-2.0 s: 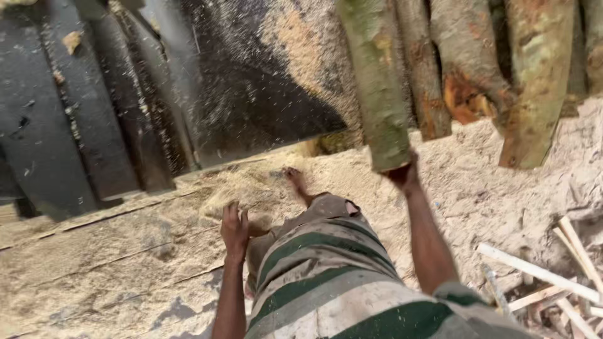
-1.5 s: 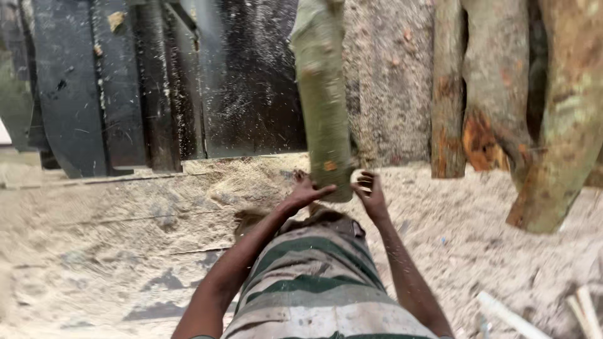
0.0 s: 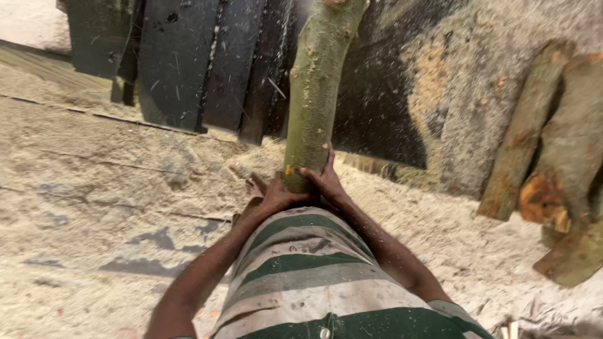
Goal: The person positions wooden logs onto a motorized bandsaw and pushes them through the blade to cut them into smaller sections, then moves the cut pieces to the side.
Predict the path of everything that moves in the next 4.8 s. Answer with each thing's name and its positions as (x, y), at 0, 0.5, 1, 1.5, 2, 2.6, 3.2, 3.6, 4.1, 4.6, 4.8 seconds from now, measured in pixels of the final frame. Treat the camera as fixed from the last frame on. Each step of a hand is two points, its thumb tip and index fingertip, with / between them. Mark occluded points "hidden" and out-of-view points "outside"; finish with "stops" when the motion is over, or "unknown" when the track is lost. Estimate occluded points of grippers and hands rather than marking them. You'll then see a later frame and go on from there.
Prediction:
straight green-barked log: (318, 87) (320, 65) (326, 41) (327, 21) (327, 5) outside outside outside outside (361, 117) (330, 121)
left hand: (308, 196)/(291, 174) (316, 177)/(280, 153) (321, 140)/(289, 121) (321, 118)/(285, 109) (327, 99)/(289, 85) (337, 44)/(290, 39) (265, 165)/(258, 161) (278, 190)/(267, 192) (326, 114)/(305, 90) (352, 185)/(336, 157) (293, 192)/(287, 173)
right hand: (304, 172)/(332, 142) (312, 146)/(339, 117) (319, 108)/(345, 82) (333, 113)/(337, 105) (333, 90)/(335, 82) (346, 33)/(339, 33) outside (365, 83)/(384, 63) (379, 76)/(385, 70) (345, 162)/(377, 148) (300, 172)/(336, 160)

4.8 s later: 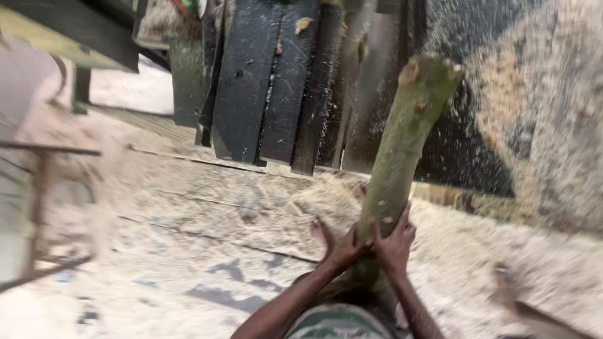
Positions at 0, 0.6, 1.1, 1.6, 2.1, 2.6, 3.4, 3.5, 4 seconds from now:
straight green-barked log: (398, 165) (373, 214) (355, 222) (353, 220) (353, 192) (366, 168) (371, 108) (371, 86) (366, 54)
left hand: (371, 242)/(364, 222) (356, 281)/(372, 275) (342, 293)/(336, 265) (347, 295)/(331, 262) (353, 270)/(337, 242) (364, 247)/(349, 222) (371, 155)/(346, 140) (372, 127)/(348, 118) (374, 119)/(339, 116)
right hand: (373, 223)/(412, 205) (366, 256)/(384, 228) (350, 256)/(380, 233) (354, 255)/(376, 237) (355, 242)/(381, 221) (369, 221)/(394, 204) (374, 132)/(393, 117) (377, 104)/(400, 96) (380, 111)/(395, 96)

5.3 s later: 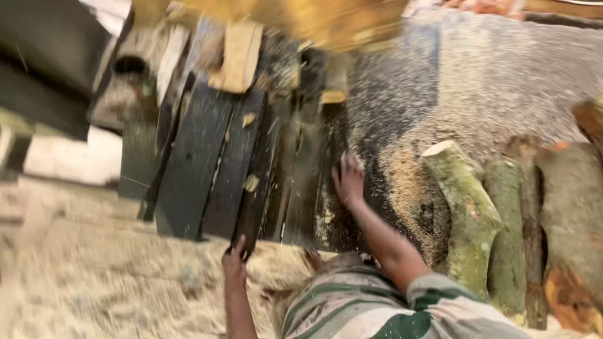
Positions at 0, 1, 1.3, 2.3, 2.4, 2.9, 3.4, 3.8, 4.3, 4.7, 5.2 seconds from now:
straight green-barked log: (336, 75) (328, 180) (290, 218) (266, 171) (270, 166) (277, 167) (299, 137) (294, 137) (370, 56) stops
bent mossy green log with pale cut end: (468, 217) (468, 217) (468, 217) (468, 217) (468, 217) (468, 217) (468, 217) (468, 217) (468, 217) (449, 239) (425, 237)
left hand: (242, 235)/(239, 246) (256, 238)/(226, 235) (262, 288)/(261, 284) (268, 247)/(246, 204) (271, 240)/(249, 196) (252, 249)/(253, 230) (276, 196)/(275, 175) (265, 175)/(267, 158) (274, 268)/(275, 258) (260, 308)/(260, 301) (410, 283)/(387, 251)
right hand: (332, 169)/(345, 151) (309, 202)/(350, 182) (269, 240)/(315, 231) (254, 190)/(293, 184) (257, 180)/(295, 176) (251, 227)/(292, 216) (277, 172)/(314, 168) (311, 258)/(320, 234) (414, 255)/(427, 250) (434, 260)/(472, 265) (439, 238)/(460, 224)

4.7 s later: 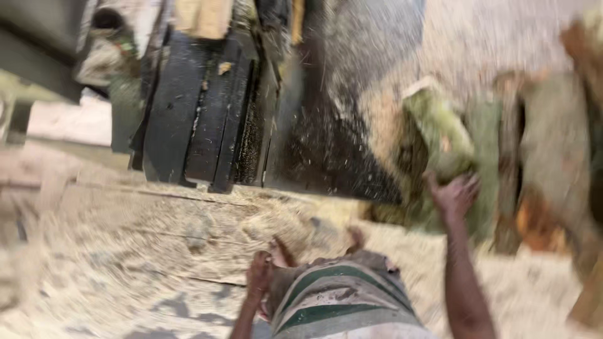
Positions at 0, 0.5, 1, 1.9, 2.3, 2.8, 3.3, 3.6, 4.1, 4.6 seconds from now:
bent mossy green log with pale cut end: (445, 151) (423, 155) (431, 134) (425, 121) (443, 132) (430, 122) stops
left hand: (275, 255)/(274, 250) (411, 201)/(384, 177) (457, 176)/(425, 153) (445, 164)/(411, 142) (467, 154)/(428, 131) (458, 158)/(425, 133) (454, 161)/(423, 137) (456, 159)/(428, 134) (455, 159)/(425, 134) (457, 158)/(421, 136)
right hand: (428, 171)/(469, 167) (429, 148)/(448, 129) (445, 135)/(452, 122) unknown

